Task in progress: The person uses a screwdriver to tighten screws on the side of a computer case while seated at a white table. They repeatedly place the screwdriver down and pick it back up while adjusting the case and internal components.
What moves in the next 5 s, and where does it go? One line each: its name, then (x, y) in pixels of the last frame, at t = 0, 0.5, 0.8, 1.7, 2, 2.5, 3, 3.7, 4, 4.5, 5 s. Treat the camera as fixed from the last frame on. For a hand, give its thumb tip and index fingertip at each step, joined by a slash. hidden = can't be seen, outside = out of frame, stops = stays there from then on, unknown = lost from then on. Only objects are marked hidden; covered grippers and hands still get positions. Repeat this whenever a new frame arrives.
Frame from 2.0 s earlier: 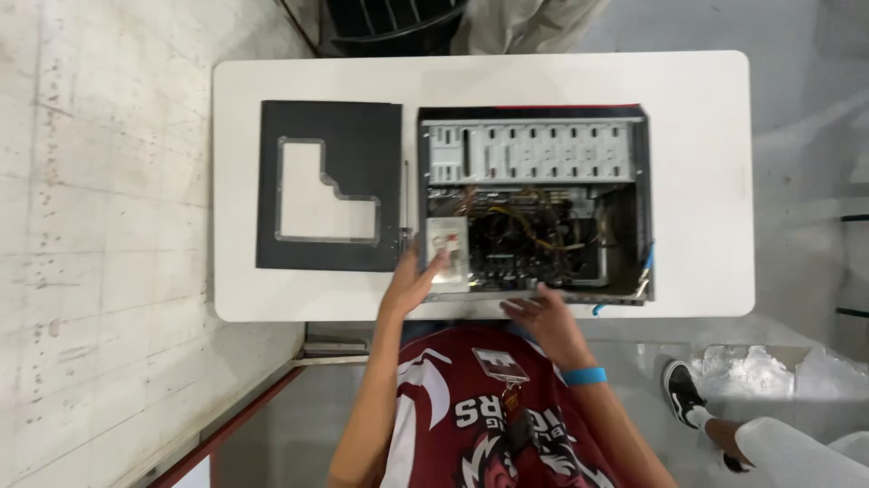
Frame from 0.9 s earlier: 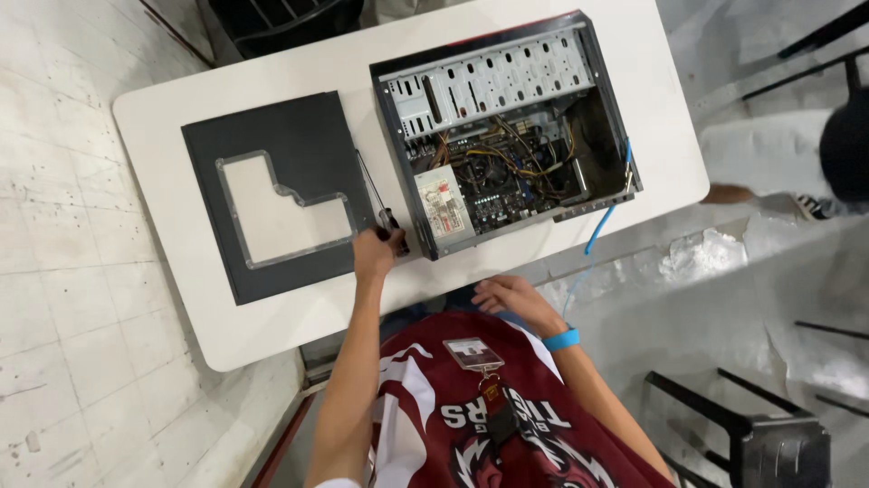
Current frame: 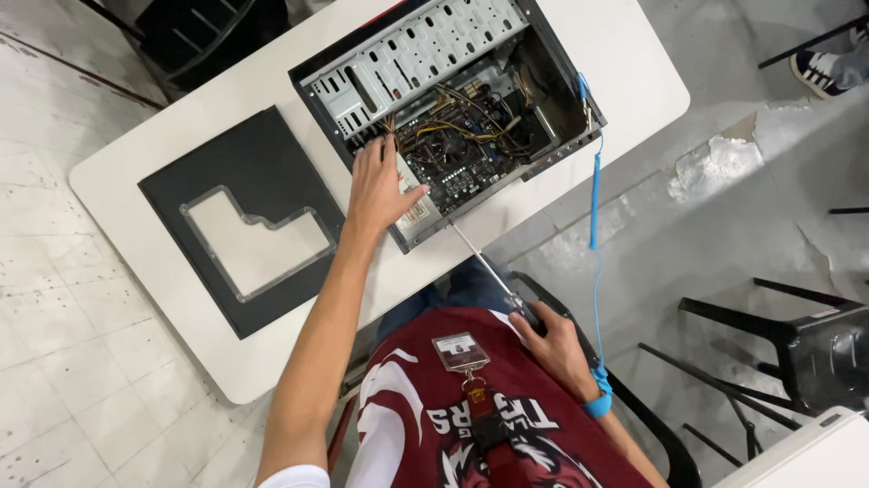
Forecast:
left hand: (428, 187)/(393, 136) (427, 189)/(393, 148) (426, 187)/(393, 149) (423, 188)/(394, 154) (423, 187)/(395, 154) (421, 185)/(395, 152) (430, 185)/(396, 138) (511, 317)/(523, 293) stops
right hand: (512, 317)/(519, 314) (509, 318)/(517, 318) (511, 320)/(518, 321) (506, 323)/(510, 316) (506, 318)/(516, 301) (510, 319)/(526, 314) (506, 296)/(495, 311) (519, 317)/(517, 313) (513, 326)/(525, 313) (514, 323)/(516, 323) (518, 322)/(519, 316)

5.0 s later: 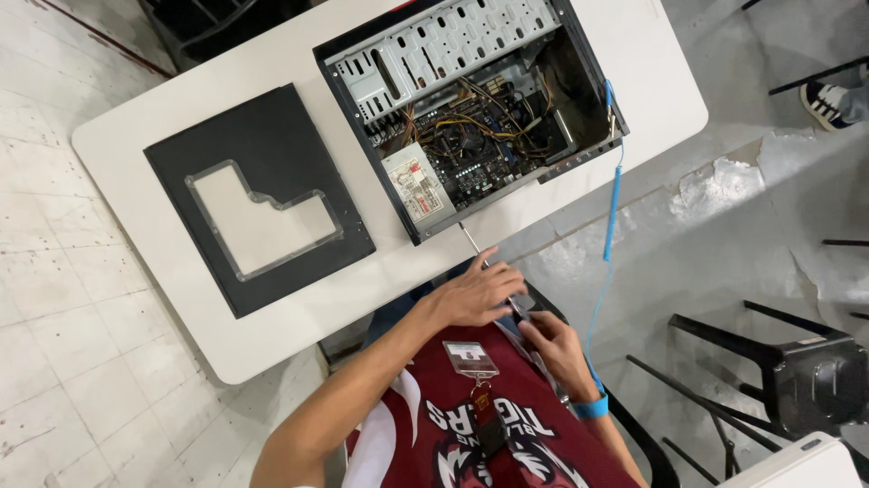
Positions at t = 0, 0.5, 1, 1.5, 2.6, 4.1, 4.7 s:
left hand: (513, 313)/(524, 294) (506, 311)/(522, 295) (495, 249)/(500, 228) (445, 189)/(409, 141) stops
right hand: (520, 323)/(521, 318) (532, 315)/(519, 317) (512, 309)/(506, 309) (507, 302)/(497, 308) (501, 292)/(498, 317) (502, 297)/(500, 315) (498, 300)/(494, 317)

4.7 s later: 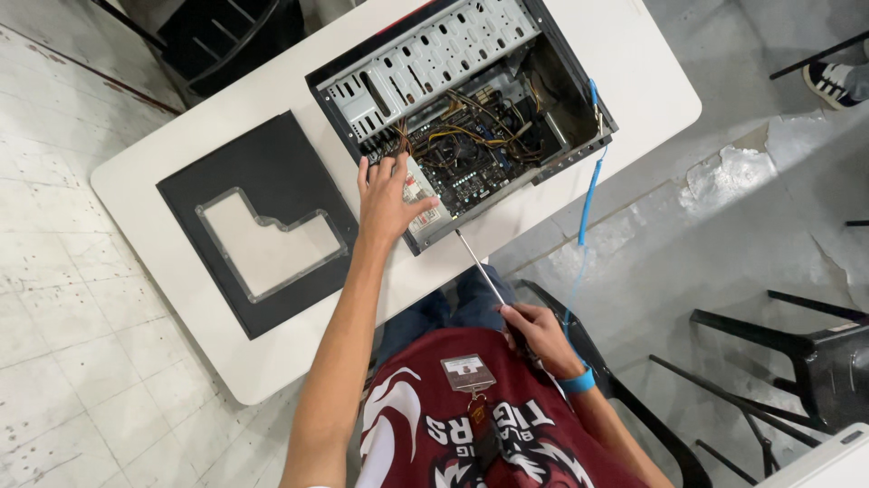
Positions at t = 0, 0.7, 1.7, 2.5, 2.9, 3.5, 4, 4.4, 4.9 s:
long screwdriver with dark handle: (498, 297) (497, 291) (480, 310) (331, 254) (341, 202) (349, 201) stops
left hand: (441, 201)/(405, 156) (442, 202)/(407, 156) (424, 243)/(431, 240) (378, 253)/(376, 265) (381, 216)/(363, 225) (343, 257)/(346, 255) (363, 251)/(359, 248) (362, 251)/(359, 250) (410, 274)/(406, 267)
right hand: (500, 304)/(498, 321) (496, 285)/(498, 317) (491, 327)/(491, 320) (409, 310)/(412, 287) (475, 280)/(472, 284) (471, 281)/(470, 285) (487, 290)/(482, 295) (489, 290)/(483, 296) (467, 289)/(464, 292)

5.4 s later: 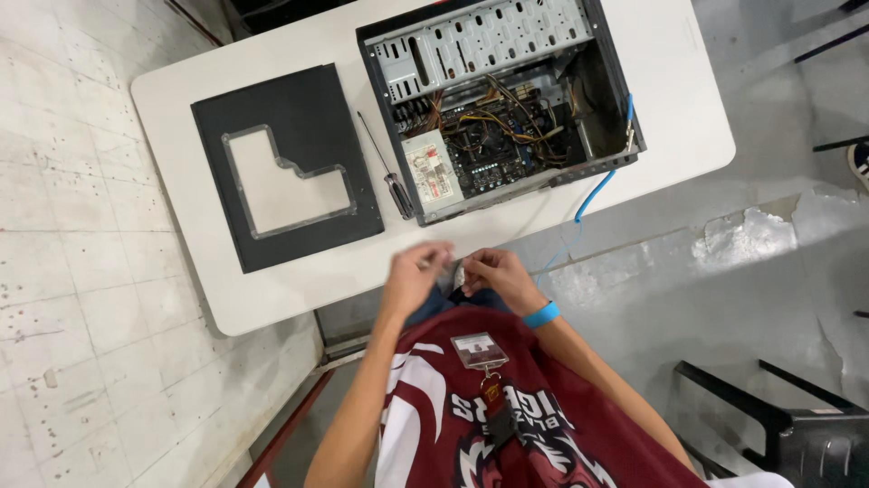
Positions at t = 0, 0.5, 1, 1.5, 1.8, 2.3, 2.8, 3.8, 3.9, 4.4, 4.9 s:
left hand: (448, 254)/(454, 248) (450, 188)/(429, 135) stops
right hand: (464, 262)/(460, 269) (441, 233)/(439, 235) (439, 231)/(437, 233) (437, 226)/(435, 227) (438, 227)/(435, 229) (433, 225)/(427, 229) stops

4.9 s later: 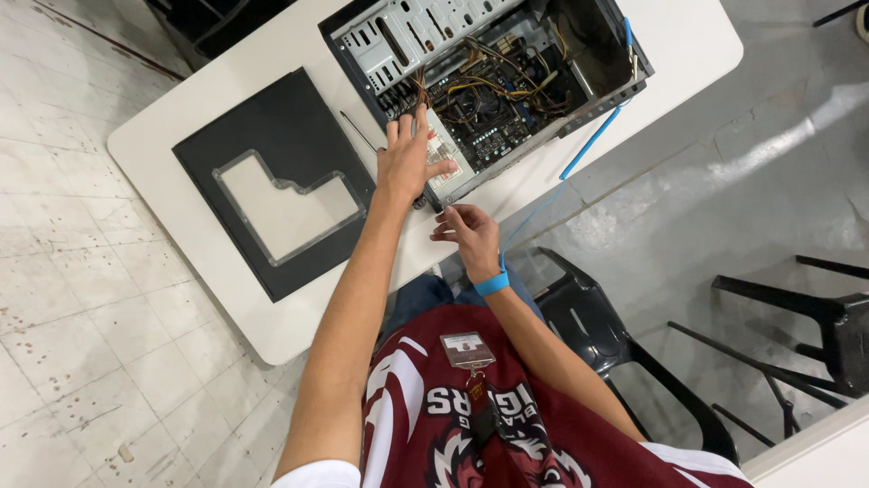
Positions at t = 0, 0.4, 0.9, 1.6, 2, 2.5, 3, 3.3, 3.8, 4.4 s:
long screwdriver with dark handle: (369, 144) (369, 144) (369, 144) (369, 144) (369, 144) (369, 144) (369, 144) (369, 144) (382, 159) (510, 249)
left hand: (460, 161)/(421, 107) (460, 160)/(421, 107) (461, 162)/(422, 108) (462, 162)/(423, 108) (459, 163)/(421, 110) (457, 168)/(421, 111) (452, 162)/(422, 108) (338, 166)/(340, 167) (400, 182)/(398, 199) (452, 205)/(449, 206)
right hand: (447, 207)/(442, 210) (449, 209)/(443, 211) (451, 208)/(445, 211) (453, 208)/(448, 213) (444, 208)/(439, 216) (443, 208)/(438, 215) (443, 210)/(440, 211) (473, 231)/(469, 237) (481, 254)/(480, 260) (508, 263)/(502, 257)

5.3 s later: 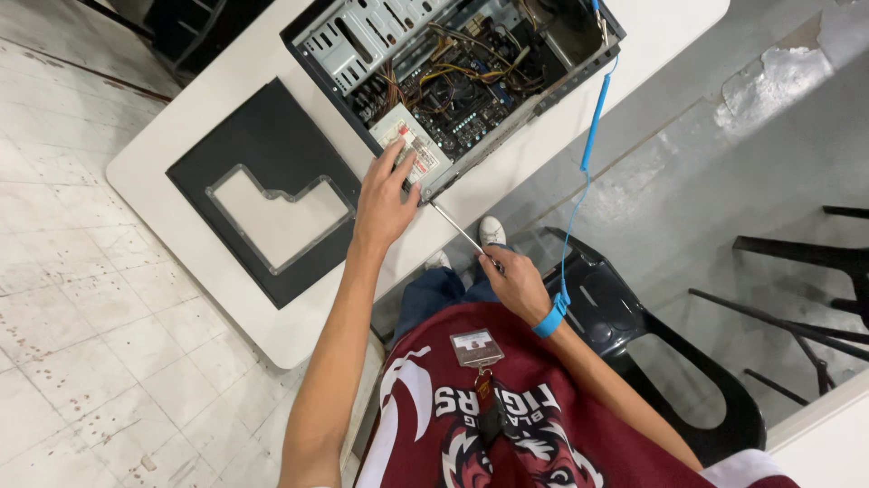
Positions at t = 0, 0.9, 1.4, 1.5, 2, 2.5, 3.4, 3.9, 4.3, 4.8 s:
long screwdriver with dark handle: (479, 249) (481, 247) (476, 248) (476, 248) (474, 247) (474, 246) (473, 254) (473, 252) (467, 256) (457, 257)
left hand: (419, 182)/(415, 152) (428, 202)/(423, 165) (424, 212)/(422, 166) (425, 211)/(423, 167) (428, 207)/(423, 166) (429, 212)/(425, 167) (472, 233)/(468, 243) (461, 224)/(472, 232) (466, 222)/(467, 238) (465, 231)/(472, 234)
right hand: (481, 257)/(481, 249) (482, 257)/(482, 252) (478, 256)/(476, 251) (479, 257)/(477, 252) (480, 256)/(476, 251) (484, 256)/(483, 250) (492, 286)/(502, 274) (497, 280)/(496, 288) (491, 282)/(498, 282) (491, 274)/(488, 287)

